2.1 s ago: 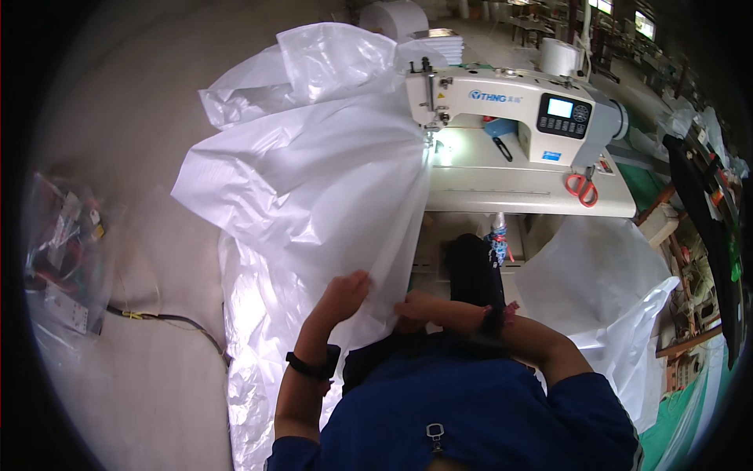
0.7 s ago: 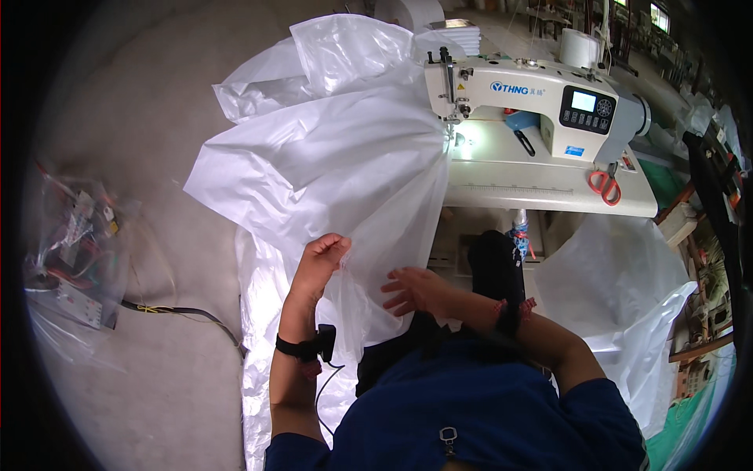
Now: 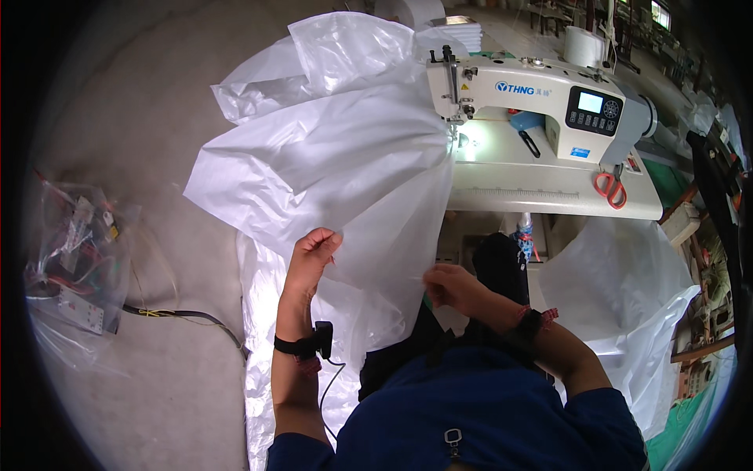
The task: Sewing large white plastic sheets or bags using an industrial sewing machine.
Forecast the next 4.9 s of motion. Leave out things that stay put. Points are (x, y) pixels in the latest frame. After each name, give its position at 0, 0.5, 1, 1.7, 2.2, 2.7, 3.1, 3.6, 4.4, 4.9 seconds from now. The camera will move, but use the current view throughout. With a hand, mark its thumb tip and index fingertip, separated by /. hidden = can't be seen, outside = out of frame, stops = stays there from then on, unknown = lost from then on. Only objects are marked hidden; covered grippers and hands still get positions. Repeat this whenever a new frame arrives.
large white plastic bag: (346, 186) (348, 187) (349, 185) (345, 180) (344, 183) (344, 183) (348, 177) (357, 164) (363, 150) (361, 145)
left hand: (340, 238)/(341, 243) (358, 254)/(366, 248) (372, 259)/(370, 263) (372, 251)/(369, 256) (410, 291)/(412, 292) (422, 294)/(413, 298) (432, 302)/(428, 305) (441, 291)/(436, 295) (445, 242)/(445, 232) (373, 191)/(359, 167)
right hand: (428, 275)/(429, 277) (446, 266)/(441, 265) (434, 277)/(430, 279) (391, 276)/(394, 271) (419, 324)/(430, 326) (395, 333)/(396, 337) (458, 187)/(464, 188) (452, 205)/(460, 185) (455, 214)/(465, 189) (458, 197)/(463, 178)

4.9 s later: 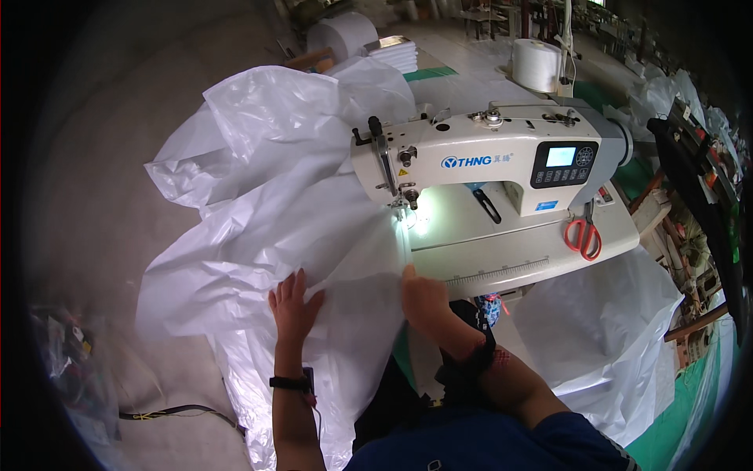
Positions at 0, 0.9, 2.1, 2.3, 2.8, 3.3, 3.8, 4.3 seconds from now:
large white plastic bag: (296, 250) (295, 231) (267, 260) (287, 257) (301, 264) (306, 240) (295, 235) (287, 261)
left hand: (321, 296)/(300, 271) (307, 254)/(293, 239) (318, 430)/(324, 421) (413, 419)/(412, 415) (311, 291)/(294, 276) (297, 254)/(290, 236) (284, 265)/(282, 259) (298, 286)/(285, 270)
right hand: (414, 289)/(416, 264) (407, 242)/(408, 238) (405, 288)/(398, 296) (398, 327)/(396, 332) (388, 376)/(382, 372) (352, 308)/(347, 292) (327, 295)/(325, 277) (357, 360)/(346, 348)

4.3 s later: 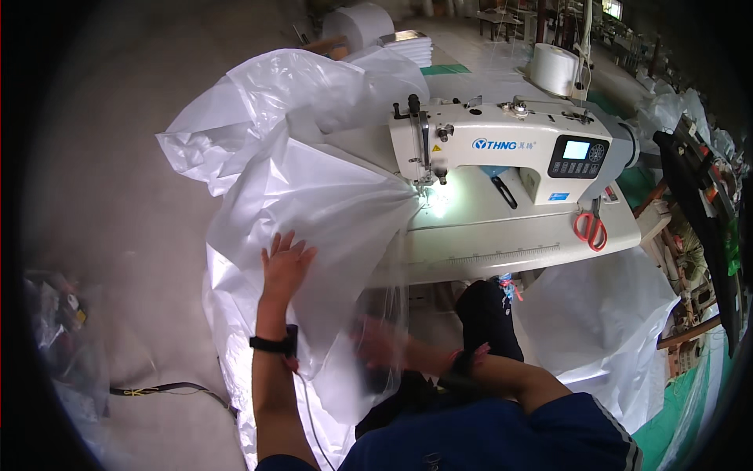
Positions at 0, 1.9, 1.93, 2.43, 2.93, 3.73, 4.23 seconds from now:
large white plastic bag: (308, 230) (250, 249) (251, 249) (256, 229) (255, 258) (290, 251) (297, 253)
left hand: (317, 256)/(304, 239) (232, 293)/(231, 292) (231, 292)/(230, 290) (227, 303)/(236, 299) (224, 279)/(232, 272) (262, 273)/(264, 264) (244, 276)/(246, 267)
right hand: (373, 333)/(359, 323) (260, 400)/(234, 366) (267, 396)/(247, 362) (194, 293)/(189, 285) (341, 336)/(344, 331) (364, 349)/(363, 347) (385, 343)/(383, 350)

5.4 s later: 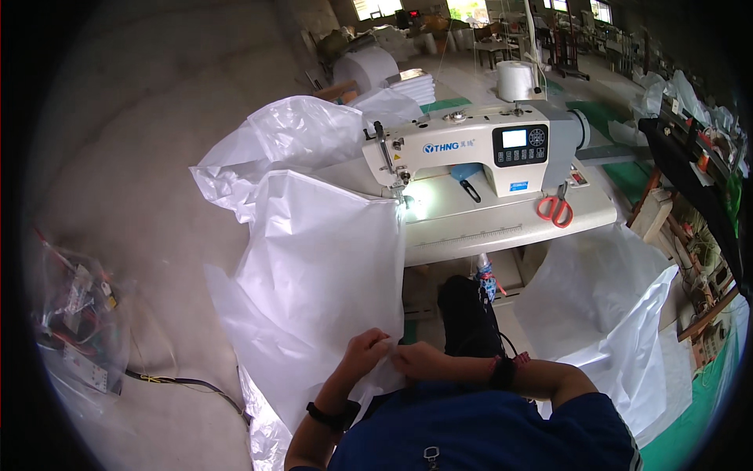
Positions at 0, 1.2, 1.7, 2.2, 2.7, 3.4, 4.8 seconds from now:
large white plastic bag: (318, 265) (324, 245) (324, 240) (325, 235) (322, 235) (326, 246) (324, 238)
left hand: (389, 343)/(390, 339) (415, 343)/(411, 343) (392, 217)/(399, 209) (395, 220)/(399, 214) (389, 217)/(392, 213) (402, 296)/(394, 299) (341, 287)/(333, 276)
right hand: (393, 360)/(396, 359) (403, 212)/(410, 212) (406, 218)/(414, 215) (403, 217)/(408, 211) (402, 217)/(406, 217) (393, 294)/(390, 289) (410, 254)/(412, 238)

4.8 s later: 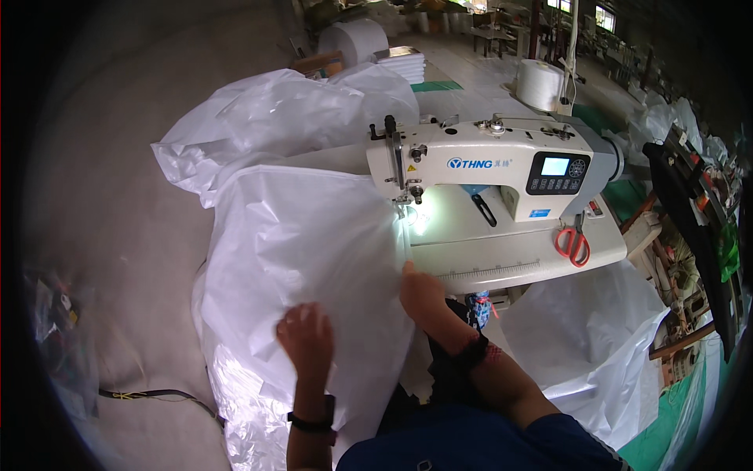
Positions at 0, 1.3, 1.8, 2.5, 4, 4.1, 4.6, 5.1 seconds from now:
large white plastic bag: (306, 257) (277, 234) (282, 194) (285, 239) (283, 277) (282, 278) (269, 267) (266, 271)
left hand: (329, 322)/(318, 308) (301, 346)/(285, 327) (255, 256)/(258, 240) (252, 276)/(248, 264) (327, 350)/(327, 347) (326, 361)/(321, 361) (269, 340)/(274, 337) (260, 324)/(265, 321)
right hand: (410, 283)/(413, 262) (324, 290)/(321, 271) (316, 285)/(309, 265) (294, 326)/(296, 323) (318, 404)/(326, 398) (302, 427)/(304, 419) (226, 351)/(218, 337) (328, 365)/(340, 368)

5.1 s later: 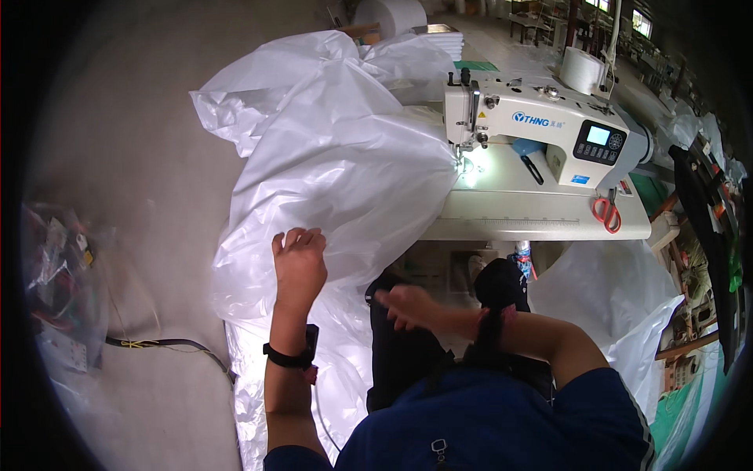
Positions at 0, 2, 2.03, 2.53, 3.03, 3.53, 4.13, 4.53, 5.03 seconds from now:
large white plastic bag: (332, 194) (358, 205) (358, 205) (361, 203) (360, 196) (365, 184) (365, 175) (362, 169) (359, 152)
left hand: (317, 250)/(323, 248) (428, 338)/(428, 335) (430, 338)/(429, 335) (427, 355)/(416, 361) (447, 357)/(442, 353) (456, 308)/(449, 310) (430, 262)/(424, 240) (370, 225)/(361, 202) (368, 186)/(360, 169)
right hand: (377, 303)/(386, 309) (410, 382)/(408, 378) (409, 385)/(408, 381) (447, 303)/(449, 296) (455, 216)/(460, 201) (460, 236)/(467, 210) (461, 247)/(470, 219) (464, 232)/(469, 209) (462, 194)/(464, 182)

